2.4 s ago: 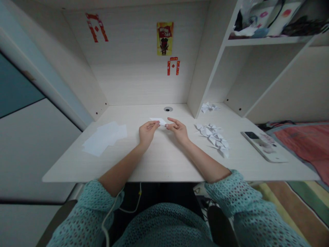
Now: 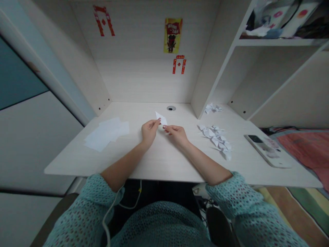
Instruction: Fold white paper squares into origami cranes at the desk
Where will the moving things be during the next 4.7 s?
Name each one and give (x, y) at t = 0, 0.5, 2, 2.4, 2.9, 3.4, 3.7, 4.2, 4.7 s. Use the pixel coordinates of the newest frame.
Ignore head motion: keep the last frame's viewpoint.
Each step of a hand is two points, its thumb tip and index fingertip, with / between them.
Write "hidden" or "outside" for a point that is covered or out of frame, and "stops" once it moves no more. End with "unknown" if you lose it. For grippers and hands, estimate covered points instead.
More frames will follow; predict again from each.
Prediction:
partly folded white paper crane: (162, 120) (161, 121) (165, 126) (167, 119) (168, 125) stops
left hand: (161, 120)/(162, 124) (160, 120)/(161, 124) (163, 125)/(163, 127) stops
right hand: (165, 127)/(164, 131) (164, 127)/(164, 131) (167, 128)/(165, 125) (168, 127)/(167, 118) (168, 128)/(167, 123) (168, 126)/(167, 122) (168, 127)/(167, 122) (168, 126)/(167, 124) (168, 126)/(168, 126)

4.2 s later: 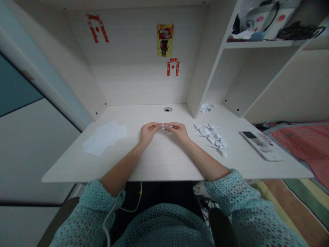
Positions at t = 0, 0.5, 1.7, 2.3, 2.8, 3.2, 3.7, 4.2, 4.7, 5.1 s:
left hand: (161, 126)/(161, 125) (161, 126)/(161, 126) (162, 127)/(160, 120) (161, 126)/(161, 122) (161, 126)/(162, 123) (161, 125)/(161, 123) (162, 126)/(159, 120) (159, 123)/(162, 125) (166, 129)/(166, 132) (166, 129)/(166, 131)
right hand: (165, 127)/(164, 125) (165, 127)/(165, 127) (167, 125)/(166, 126) (167, 125)/(167, 124) (167, 125)/(168, 123) (168, 125)/(168, 123) (169, 123)/(172, 123) (170, 123)/(175, 122) (168, 125)/(173, 124) (168, 123)/(168, 123)

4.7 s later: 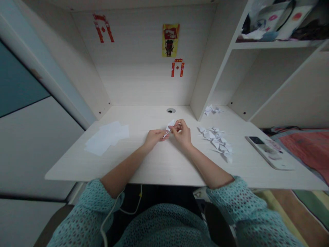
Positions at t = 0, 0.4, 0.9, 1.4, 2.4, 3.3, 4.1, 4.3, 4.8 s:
partly folded white paper crane: (170, 127) (169, 127) (172, 127) (174, 126) (174, 128) (172, 123) (163, 127) stops
right hand: (171, 127)/(175, 126) (170, 125)/(171, 125) (171, 126)/(171, 133) (173, 124)/(172, 131) (181, 120)/(177, 121) (174, 124)/(172, 125) (169, 129)/(166, 128) (169, 130)/(166, 128) (170, 129)/(169, 130)

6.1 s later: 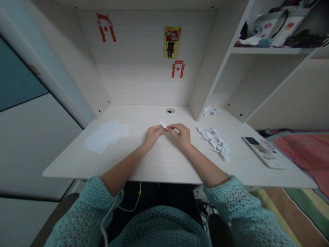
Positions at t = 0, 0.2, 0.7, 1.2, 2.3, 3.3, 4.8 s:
partly folded white paper crane: (164, 126) (164, 126) (164, 126) (165, 126) (167, 127) (168, 126) (167, 131)

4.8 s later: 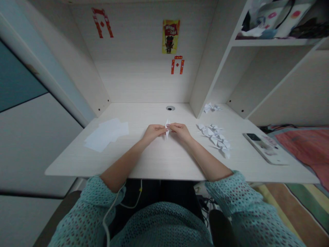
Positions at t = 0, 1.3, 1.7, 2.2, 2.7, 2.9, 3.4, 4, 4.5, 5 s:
left hand: (168, 129)/(168, 130) (168, 129)/(167, 133) (162, 123)/(162, 125) (162, 123)/(161, 126) (163, 124)/(162, 128) (164, 125)/(164, 128) (165, 126)/(166, 128) stops

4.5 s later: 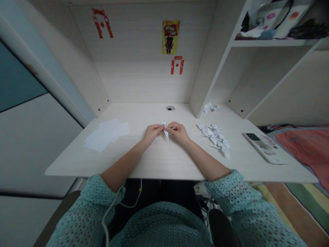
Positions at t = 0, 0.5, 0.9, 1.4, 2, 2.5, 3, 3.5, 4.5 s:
partly folded white paper crane: (166, 131) (166, 130) (165, 130) (165, 130) (164, 129) (164, 127) (164, 128) (163, 126) (161, 124)
left hand: (164, 126)/(166, 129) (165, 125)/(167, 128) (165, 124)/(166, 128) (165, 125)/(165, 124) (164, 124)/(164, 125) (164, 124)/(164, 125) (163, 124)/(163, 127) (161, 122)/(163, 124) (159, 121)/(161, 123)
right hand: (165, 128)/(166, 130) (166, 127)/(167, 125) (165, 128)/(166, 126) (164, 129)/(166, 127) (164, 129)/(165, 126) (163, 130)/(164, 129) (163, 130)/(163, 132) (164, 129)/(163, 129) (168, 127)/(163, 121)

